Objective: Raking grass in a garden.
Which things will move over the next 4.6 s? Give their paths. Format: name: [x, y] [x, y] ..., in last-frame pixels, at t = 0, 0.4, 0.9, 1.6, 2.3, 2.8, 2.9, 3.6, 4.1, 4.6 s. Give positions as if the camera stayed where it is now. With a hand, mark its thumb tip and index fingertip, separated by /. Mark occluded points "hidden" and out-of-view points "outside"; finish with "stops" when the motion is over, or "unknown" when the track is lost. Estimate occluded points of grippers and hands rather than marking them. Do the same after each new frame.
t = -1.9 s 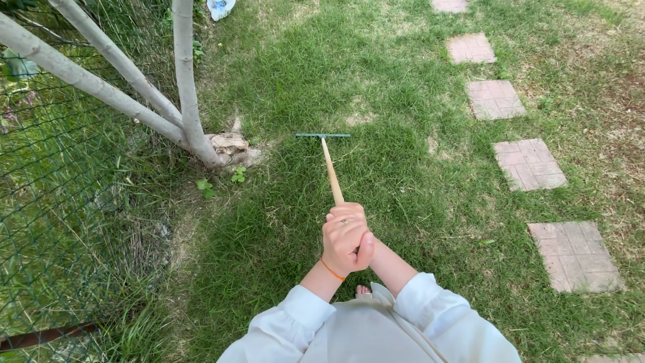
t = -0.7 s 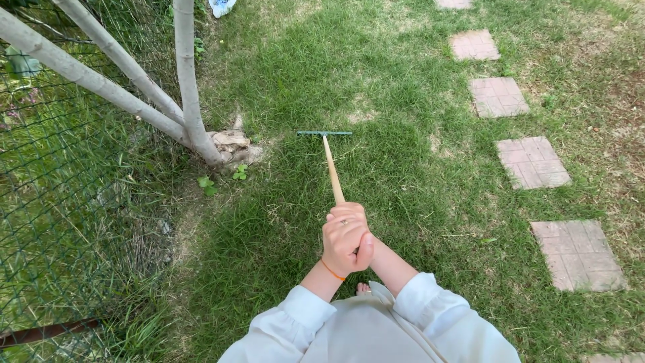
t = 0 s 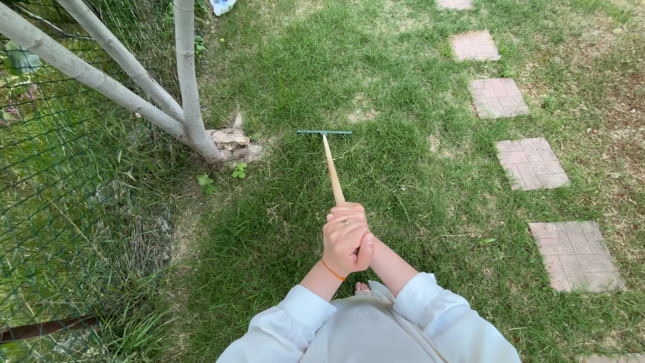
wooden-handled rake with green head: [333, 172] [332, 176] [335, 217] [373, 319] [359, 306] [393, 176] [416, 151] [439, 126] [423, 137] [394, 147]
left hand: [371, 234]/[364, 239] [369, 236]/[364, 244] [372, 297]/[366, 309] outside outside [437, 297]/[402, 307] [451, 260]/[419, 268] [433, 174]/[419, 182] [419, 176]/[398, 182] [378, 174]/[350, 171]
right hand: [337, 220]/[338, 213] [333, 223]/[339, 231] [314, 257]/[332, 269] [355, 358]/outside [372, 292]/[354, 285] [395, 164]/[390, 177] [416, 149]/[411, 158] [416, 157]/[412, 159] [409, 158]/[407, 160] [406, 158]/[396, 162]

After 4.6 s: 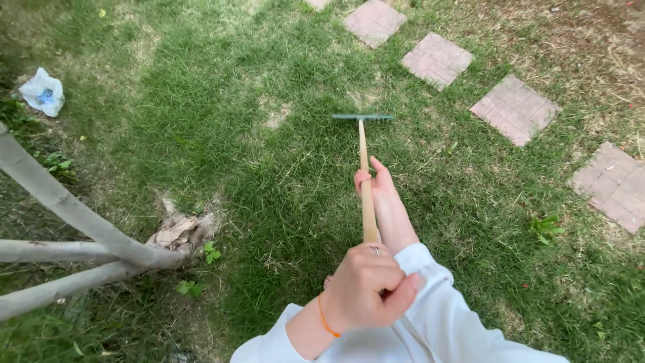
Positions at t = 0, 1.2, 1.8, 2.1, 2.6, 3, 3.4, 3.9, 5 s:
wooden-handled rake with green head: [366, 178] [640, 261] [643, 289] outside [633, 283] outside outside outside outside
left hand: [416, 281]/[380, 300] [552, 262]/[526, 243] [560, 271]/[537, 250] [578, 257]/[551, 236] [603, 255]/[573, 227] [588, 246]/[566, 213] [560, 276]/[545, 242] [555, 341]/[545, 310] [639, 341]/[619, 301]
right hand: [369, 159]/[363, 169] [606, 274]/[597, 264] [586, 287]/[579, 280] [597, 279]/[590, 278] [613, 308]/[591, 306] outside/[629, 351] outside outside outside

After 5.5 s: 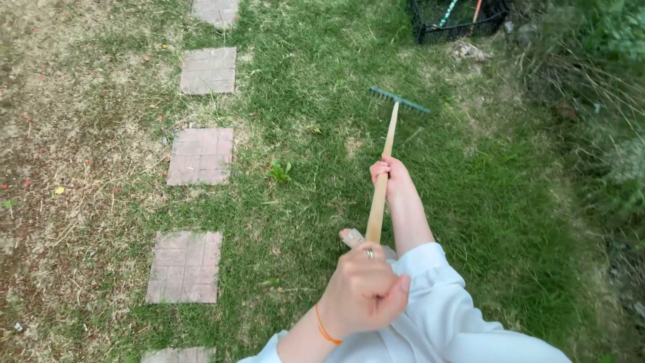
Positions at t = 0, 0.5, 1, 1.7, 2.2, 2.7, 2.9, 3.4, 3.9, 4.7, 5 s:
wooden-handled rake with green head: [384, 169] [413, 107] [376, 38] [370, 75] [364, 105] [342, 123] [329, 118] outside [302, 45] [273, 91] [260, 94]
left hand: [406, 280]/[380, 301] [422, 251]/[395, 263] [396, 100]/[389, 120] [389, 139]/[382, 158] [394, 157]/[382, 182] [361, 177]/[341, 211] [347, 176]/[328, 214] [367, 94]/[347, 125] [340, 105]/[335, 124] [303, 141]/[302, 163] [280, 142]/[277, 168]
right hand: [384, 153]/[387, 163] [414, 97]/[406, 106] [374, 82]/[368, 88] [361, 115]/[355, 119] [357, 123]/[353, 128] [344, 127]/[343, 132] [333, 115]/[336, 124] [349, 8]/[326, 19] [312, 94]/[302, 102] [275, 123]/[272, 130] [266, 118]/[263, 125]

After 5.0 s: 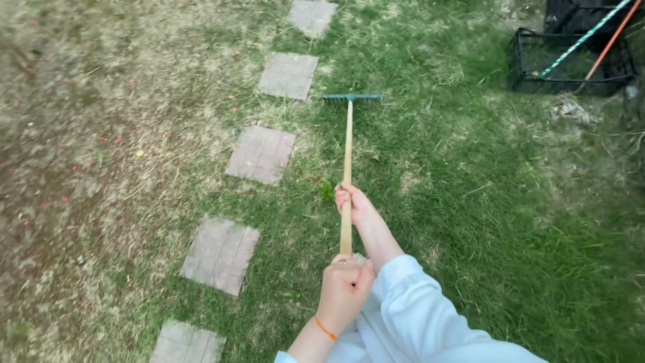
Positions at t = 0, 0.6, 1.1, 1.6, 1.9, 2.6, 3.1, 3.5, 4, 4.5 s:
wooden-handled rake with green head: [348, 175] [291, 182] [242, 150] [279, 74] [312, 123] [328, 125] [318, 129] [312, 143] [296, 147] [359, 127]
left hand: [371, 261]/[363, 284] [271, 281]/[258, 310] [174, 226]/[165, 258] [239, 228]/[226, 246] [283, 205]/[274, 221] [297, 199]/[283, 216] [294, 201]/[283, 219] [272, 209]/[252, 233] [232, 197]/[197, 222] [266, 205]/[233, 211]
right hand: [342, 179]/[338, 186] [308, 166]/[306, 171] [285, 131]/[286, 136] [336, 79]/[314, 84] [341, 136]/[326, 146] [337, 144]/[335, 151] [329, 144]/[329, 152] [333, 146]/[330, 152] [326, 143]/[329, 151] [396, 133]/[386, 142]

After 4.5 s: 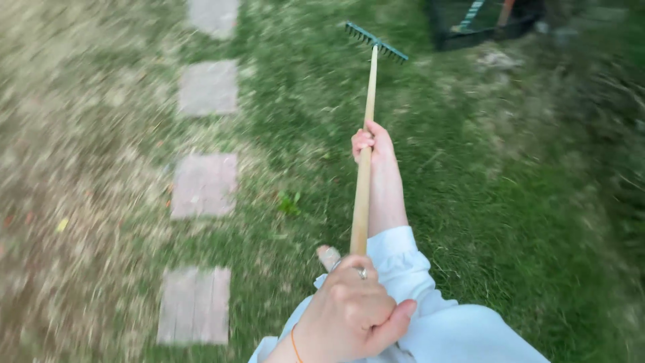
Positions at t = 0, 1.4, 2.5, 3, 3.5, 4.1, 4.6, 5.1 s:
wooden-handled rake with green head: [366, 151] [416, 206] [463, 244] [486, 259] [490, 257] [446, 253] [427, 238] [505, 259]
left hand: [410, 311]/[378, 330] [385, 319]/[356, 327] outside [427, 335]/[397, 330] [430, 347]/[399, 338] [404, 345]/[364, 336] [365, 340]/[322, 320] [417, 310]/[380, 285]
right hand: [369, 121]/[365, 134] [413, 194]/[404, 195] [468, 217]/[461, 226] [473, 246]/[465, 243] [472, 242]/[465, 243] [447, 231]/[443, 234] [444, 221]/[439, 228] [522, 261]/[507, 266]

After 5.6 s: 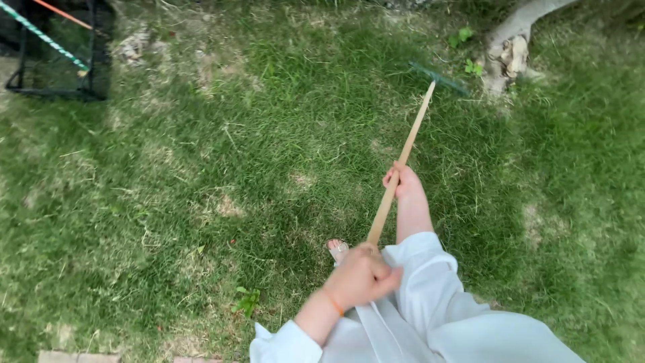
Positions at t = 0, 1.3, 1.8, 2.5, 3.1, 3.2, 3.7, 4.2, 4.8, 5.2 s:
wooden-handled rake with green head: [402, 161] [329, 190] [334, 189] [465, 186] [451, 213] [446, 215] [382, 222] [376, 223] [592, 152] outside
left hand: [401, 270]/[376, 287] [275, 337]/[230, 343] [238, 346]/[189, 329] [388, 235]/[362, 229] [394, 263]/[364, 253] [383, 264]/[356, 257] [279, 288]/[249, 268] [257, 294]/[222, 265] [432, 224]/[403, 200] [578, 170]/[554, 166]
right hand: [397, 156]/[395, 161] [352, 160]/[354, 168] [371, 159]/[368, 166] [456, 200]/[448, 197] [431, 216]/[427, 216] [426, 218]/[421, 217] [394, 222]/[386, 220] [412, 224]/[394, 221] [597, 167]/[572, 168] [596, 134]/[585, 131]

